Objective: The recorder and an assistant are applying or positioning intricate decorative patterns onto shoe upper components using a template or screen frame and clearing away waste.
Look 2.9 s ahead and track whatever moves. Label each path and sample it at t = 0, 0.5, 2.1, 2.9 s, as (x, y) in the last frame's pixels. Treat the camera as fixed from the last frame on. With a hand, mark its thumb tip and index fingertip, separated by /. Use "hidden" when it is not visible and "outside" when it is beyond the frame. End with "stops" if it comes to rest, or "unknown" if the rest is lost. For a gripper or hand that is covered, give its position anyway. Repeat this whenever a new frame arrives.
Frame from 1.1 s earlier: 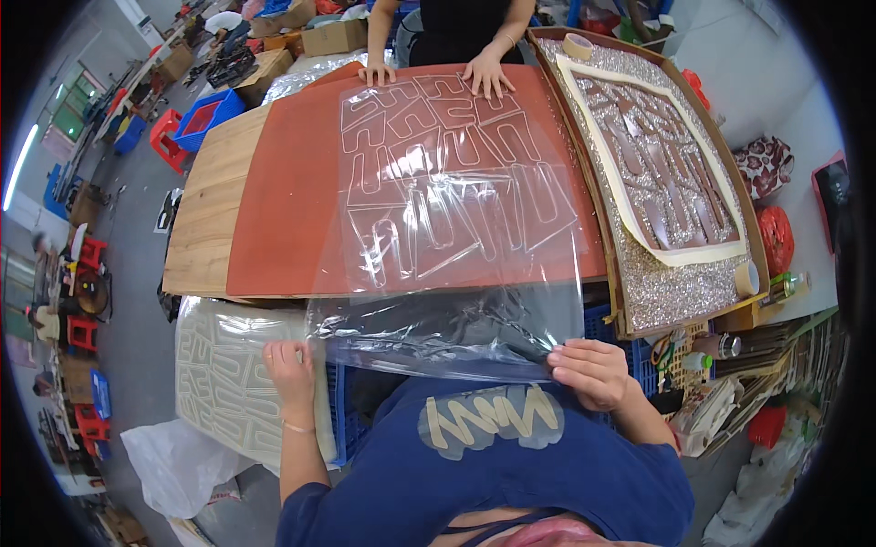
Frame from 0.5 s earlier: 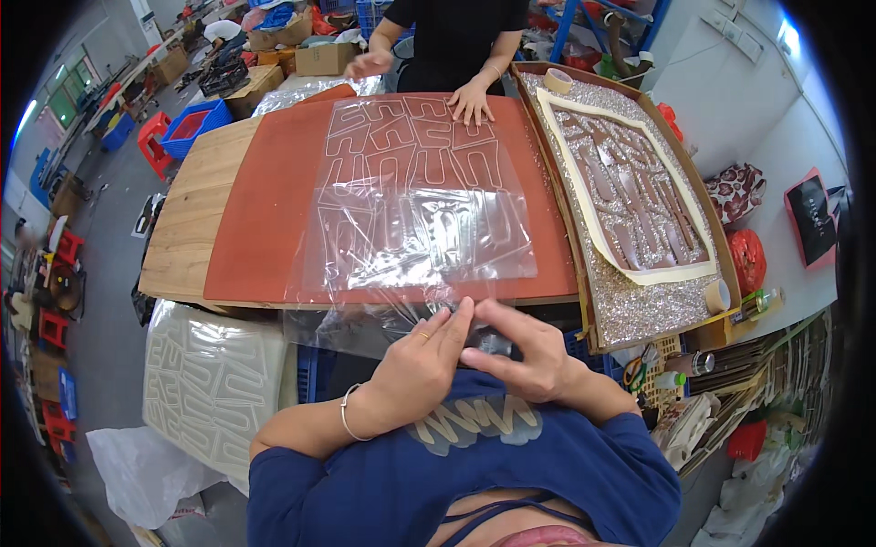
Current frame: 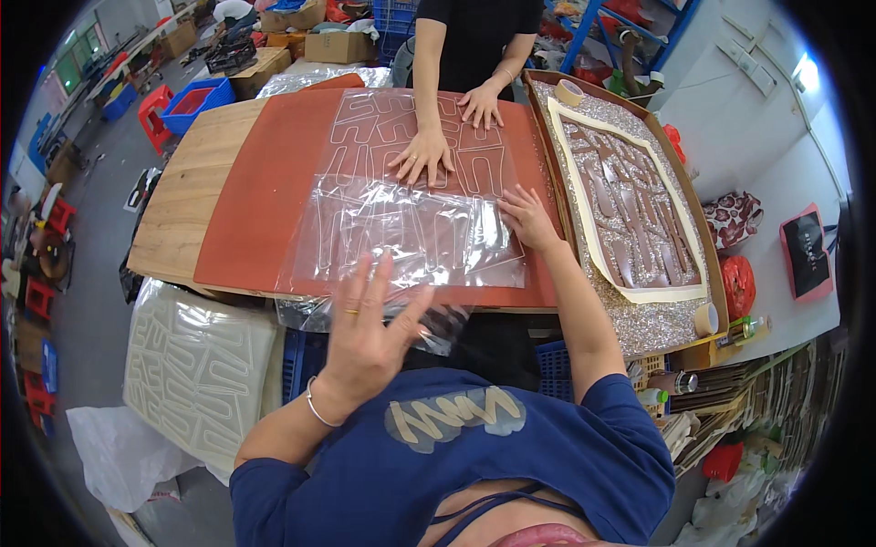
clear plastic film: (383, 260) (366, 274) (226, 306) (98, 390)
left hand: (421, 326)/(424, 289) (286, 365)/(270, 338) (97, 377)/(103, 366) unknown
right hand: (507, 221)/(502, 198) (477, 282)/(474, 262) (276, 431)/(281, 421) (156, 363)/(162, 365)

